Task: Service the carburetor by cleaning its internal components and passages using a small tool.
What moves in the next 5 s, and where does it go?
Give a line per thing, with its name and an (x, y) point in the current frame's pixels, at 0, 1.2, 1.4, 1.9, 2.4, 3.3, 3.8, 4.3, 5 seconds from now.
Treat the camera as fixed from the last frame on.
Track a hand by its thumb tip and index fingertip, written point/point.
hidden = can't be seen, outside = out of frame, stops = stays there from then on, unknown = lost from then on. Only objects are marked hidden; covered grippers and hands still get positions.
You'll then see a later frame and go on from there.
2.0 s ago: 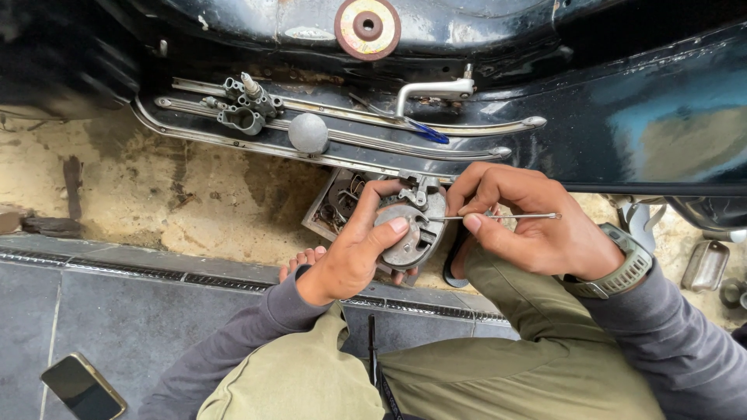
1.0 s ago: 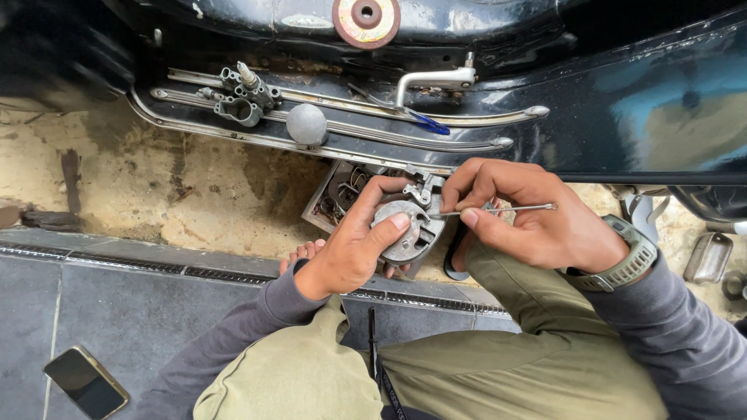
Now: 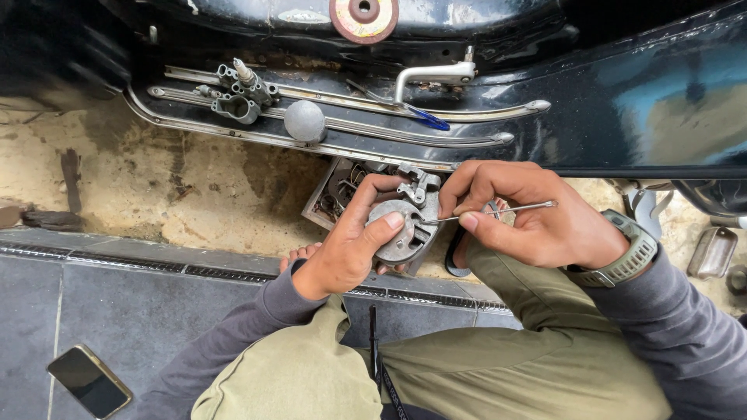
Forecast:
left hand: (397, 217)/(405, 191) (389, 216)/(398, 192) (389, 218)/(397, 192) (387, 214)/(392, 191) (387, 217)/(395, 192) (380, 207)/(398, 197) (381, 213)/(397, 197) (388, 228)/(389, 155) (388, 256)/(408, 186)
right hand: (464, 215)/(481, 225) (456, 217)/(467, 224) (454, 221)/(465, 227) (455, 217)/(464, 224) (453, 219)/(466, 223) (457, 217)/(470, 221) (464, 209)/(471, 214) (462, 193)/(477, 203) (460, 203)/(471, 212)

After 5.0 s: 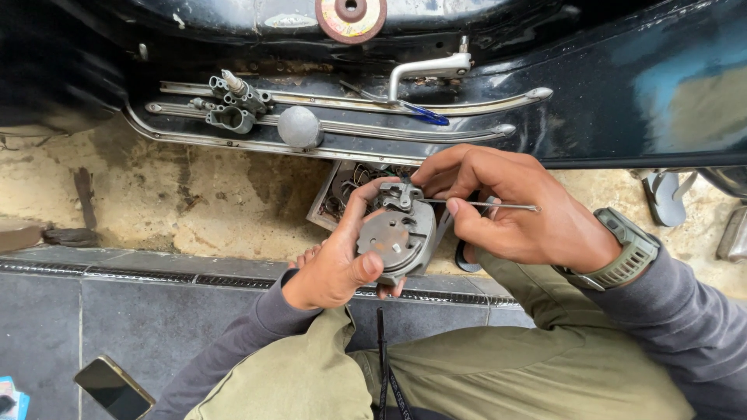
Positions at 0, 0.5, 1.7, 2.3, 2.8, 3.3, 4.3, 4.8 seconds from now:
round gray metal housing with lever: (394, 231) (388, 237) (388, 241) (388, 241) (389, 245) (388, 242) (388, 245) (392, 248)
thin metal rod tool: (476, 204) (469, 216) (470, 221) (483, 202) (473, 215) (468, 208) stops
left hand: (375, 262)/(400, 186) (350, 249)/(399, 192) (350, 253)/(401, 193) (351, 252)/(401, 192) (372, 278)/(392, 189) (364, 261)/(398, 193) (362, 263)/(401, 196) (377, 279)/(395, 196)
right hand: (449, 202)/(462, 211) (440, 216)/(448, 220) (442, 219)/(451, 220) (454, 195)/(466, 202) (441, 213)/(456, 221) (435, 208)/(449, 212) (438, 211)/(441, 210) (439, 214)/(441, 215)

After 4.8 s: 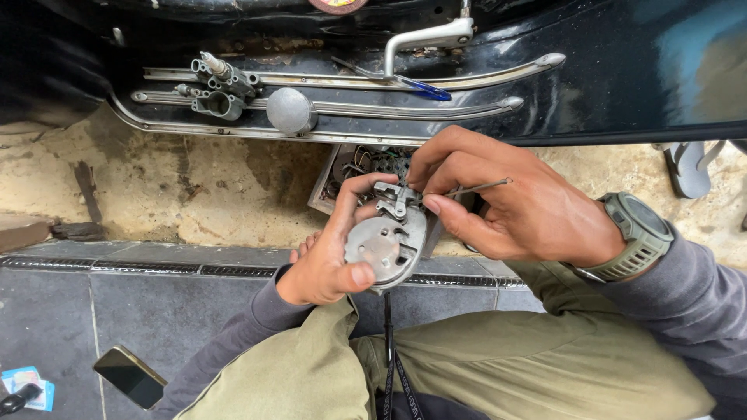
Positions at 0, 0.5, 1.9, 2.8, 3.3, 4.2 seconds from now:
round gray metal housing with lever: (386, 238) (392, 237) (378, 225) stops
thin metal rod tool: (465, 190) (465, 190) (445, 170) (434, 198) (426, 211) (424, 203)
left hand: (368, 273)/(390, 180) (400, 283)/(390, 172) (381, 242)/(355, 174) (384, 237)/(371, 193) stops
right hand: (432, 202)/(436, 202) (434, 202)/(434, 199) (452, 182)/(435, 167) (430, 205)/(417, 199) (426, 218)/(407, 215) (398, 215)/(399, 198)

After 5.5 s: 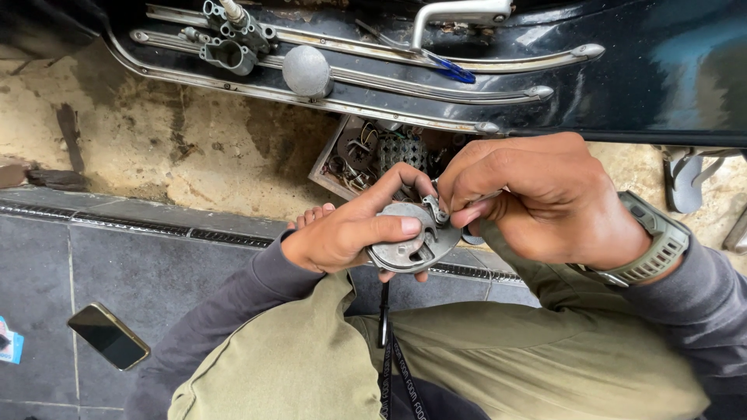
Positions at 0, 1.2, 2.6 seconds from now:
round gray metal housing with lever: (413, 233) (379, 160) (397, 186)
thin metal rod tool: (481, 199) (485, 152) (432, 187)
left hand: (420, 225)/(433, 201) (379, 165)/(376, 119) (364, 173)/(375, 150)
right hand: (453, 189)/(464, 213) (452, 152)/(464, 143) (449, 194)/(429, 182)

